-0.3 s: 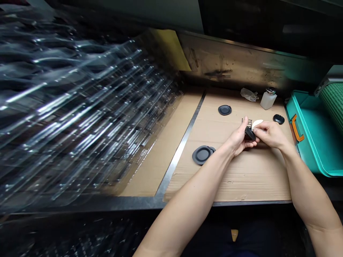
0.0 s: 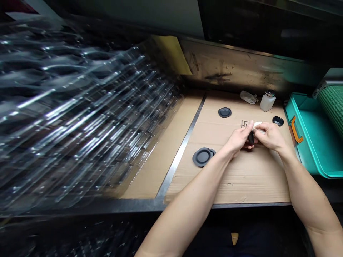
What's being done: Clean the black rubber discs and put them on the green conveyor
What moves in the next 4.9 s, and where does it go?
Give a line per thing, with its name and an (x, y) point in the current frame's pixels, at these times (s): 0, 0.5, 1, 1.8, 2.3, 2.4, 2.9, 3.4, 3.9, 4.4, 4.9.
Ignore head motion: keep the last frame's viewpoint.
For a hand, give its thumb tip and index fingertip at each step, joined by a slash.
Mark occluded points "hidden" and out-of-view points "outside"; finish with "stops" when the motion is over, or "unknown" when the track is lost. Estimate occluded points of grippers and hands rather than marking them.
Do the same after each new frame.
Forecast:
black rubber disc: (251, 138) (252, 130) (239, 124) (222, 113) stops
black rubber disc: (278, 121) (278, 121) (278, 121) (278, 121) (273, 115) (272, 113) (233, 127) (244, 126) (243, 126) (244, 127) (242, 130)
cream half-round sponge pad: (257, 126) (257, 126) (257, 126) (257, 126) (257, 126) (257, 126) (256, 130) (252, 123) (250, 125) (255, 125) (259, 124)
white cloth with swab stick: hidden (265, 124) (269, 129) hidden hidden hidden (281, 146) (281, 146) (281, 146) (281, 146) hidden
left hand: (255, 122)/(259, 134) (260, 129)/(242, 112) (241, 117)/(239, 123) (269, 117)/(264, 116) (285, 121)/(284, 117) (278, 109)/(278, 108) (231, 116)/(240, 120) (239, 118)/(247, 119) (242, 121)/(250, 122) (241, 120)/(248, 120) (235, 119)/(247, 124)
right hand: (258, 131)/(255, 136) (267, 125)/(265, 128) (268, 129)/(267, 127) (262, 132)/(261, 129) unknown

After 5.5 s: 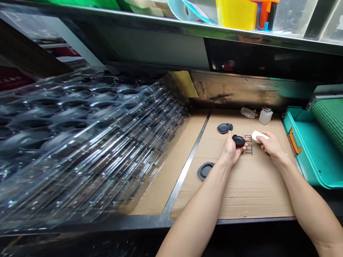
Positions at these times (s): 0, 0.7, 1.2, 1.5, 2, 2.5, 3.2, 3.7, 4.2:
black rubber disc: (238, 141) (245, 143) (248, 142) (248, 141) (247, 141) (248, 146) (249, 150) stops
cream half-round sponge pad: (259, 136) (250, 139) stops
white cloth with swab stick: hidden (273, 127) (271, 106) (272, 104) (277, 96) hidden hidden hidden (256, 146)
left hand: (230, 132)/(243, 135) (239, 132)/(248, 137) (242, 129)/(250, 136) (241, 130)/(250, 136) (242, 128)/(250, 134) (243, 132)/(254, 143) (248, 137)/(254, 150) stops
right hand: (256, 137)/(256, 134) (272, 127)/(271, 127) (273, 105)/(272, 106) (274, 106)/(272, 106) (274, 96)/(274, 98) (253, 141)/(252, 140) (252, 144)/(251, 146) stops

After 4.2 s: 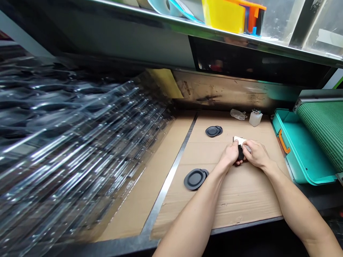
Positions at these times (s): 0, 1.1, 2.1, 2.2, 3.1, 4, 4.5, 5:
black rubber disc: (240, 153) (243, 154) (241, 153) (236, 148) (232, 146) (236, 143) (236, 141) (229, 141)
cream half-round sponge pad: (239, 141) (239, 141) (239, 141) (239, 141) (245, 142) (243, 138) (250, 138) (246, 144)
white cloth with swab stick: (247, 148) hidden (253, 148) (260, 141) (273, 154) stops
left hand: (238, 139)/(244, 152) (241, 143)/(246, 156) (237, 141)/(245, 149) (234, 141)/(244, 145) (231, 141)/(240, 141) (232, 137)/(241, 135) (230, 136)/(236, 134) (224, 136)/(236, 134)
right hand: (244, 147)/(242, 147) (244, 149)/(245, 152) (251, 146)/(249, 148) (258, 143)/(257, 145) (244, 148)/(243, 141) (239, 147)/(240, 139) (249, 142)/(250, 135) (244, 147)/(246, 142)

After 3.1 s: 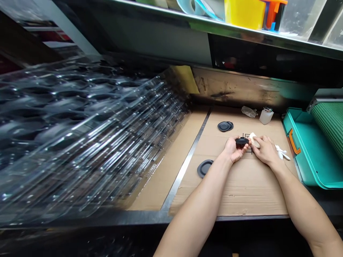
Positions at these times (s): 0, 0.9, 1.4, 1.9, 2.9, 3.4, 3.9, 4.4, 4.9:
black rubber disc: (242, 142) (246, 139) (245, 138) (239, 137) (250, 139) (244, 137) (243, 136) (241, 136) (250, 136)
cream half-round sponge pad: (254, 139) (253, 135) (259, 136) (255, 141) (255, 136) (255, 136) (255, 136) (256, 131) (246, 137)
white cloth with swab stick: (282, 153) (282, 153) (282, 153) (282, 153) (248, 143) (260, 143) (278, 152) stops
left hand: (240, 137)/(250, 138) (242, 133)/(251, 132) (240, 132)/(246, 131) (234, 131)/(246, 130) (245, 133)/(254, 133) (239, 131)/(248, 131) (238, 132)/(246, 127) (236, 128)/(246, 127) (239, 132)/(250, 132)
right hand: (253, 145)/(252, 138) (248, 144)/(249, 136) (258, 139)/(259, 133) (252, 144)/(255, 139) (251, 144)/(249, 143) (256, 142)/(255, 142) (254, 144)/(255, 140) (255, 140)/(253, 132) (245, 147)/(242, 139)

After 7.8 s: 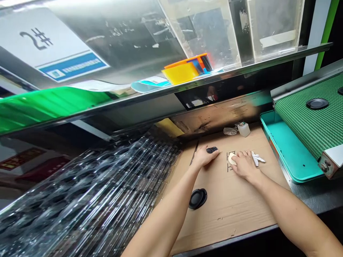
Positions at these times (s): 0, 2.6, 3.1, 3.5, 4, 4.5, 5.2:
black rubber disc: (212, 150) (240, 143) (227, 156) (226, 155) (229, 151) stops
cream half-round sponge pad: (232, 158) hidden (217, 157) (210, 160) (209, 161) (207, 159) (212, 160)
left hand: (217, 151)/(208, 146) (241, 137)/(240, 132) (227, 146)/(232, 149) (225, 146)/(234, 144) stops
right hand: (232, 165)/(234, 161) (236, 164)/(235, 161) (230, 158)/(231, 150) (227, 160)/(228, 151) (228, 157)/(227, 151) (229, 157)/(227, 152) (231, 158)/(233, 148)

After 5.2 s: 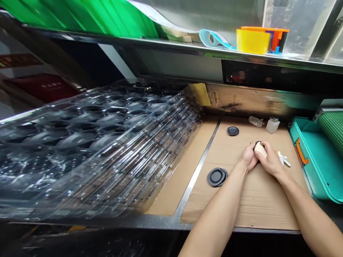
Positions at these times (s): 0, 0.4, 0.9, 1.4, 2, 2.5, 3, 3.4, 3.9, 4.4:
black rubber disc: (258, 146) (259, 147) (257, 146) (258, 148) (258, 149) (245, 142) (249, 146) (255, 151) (256, 153) (260, 156)
cream half-round sponge pad: (260, 149) (264, 141) (266, 145) (272, 147) (270, 156) (270, 165) stops
white cloth with swab stick: (284, 159) (284, 159) (284, 159) (284, 159) hidden hidden (266, 146) (266, 149) (268, 146) hidden
left hand: (255, 140)/(262, 140) (256, 141)/(262, 140) (254, 141)/(262, 141) (254, 142)/(260, 142) (255, 141)/(262, 143) (238, 134)/(244, 134) (245, 140)/(253, 139) (253, 143)/(262, 145) (250, 140)/(260, 146) (256, 142)/(266, 155)
right hand: (258, 151)/(261, 142) (262, 146)/(265, 139) (261, 148)/(263, 141) (263, 149)/(264, 143) (263, 150)/(261, 148) (265, 149)/(264, 151) (268, 148)/(265, 146) (263, 147)/(262, 148) (266, 146)/(264, 148) (263, 152)/(262, 155)

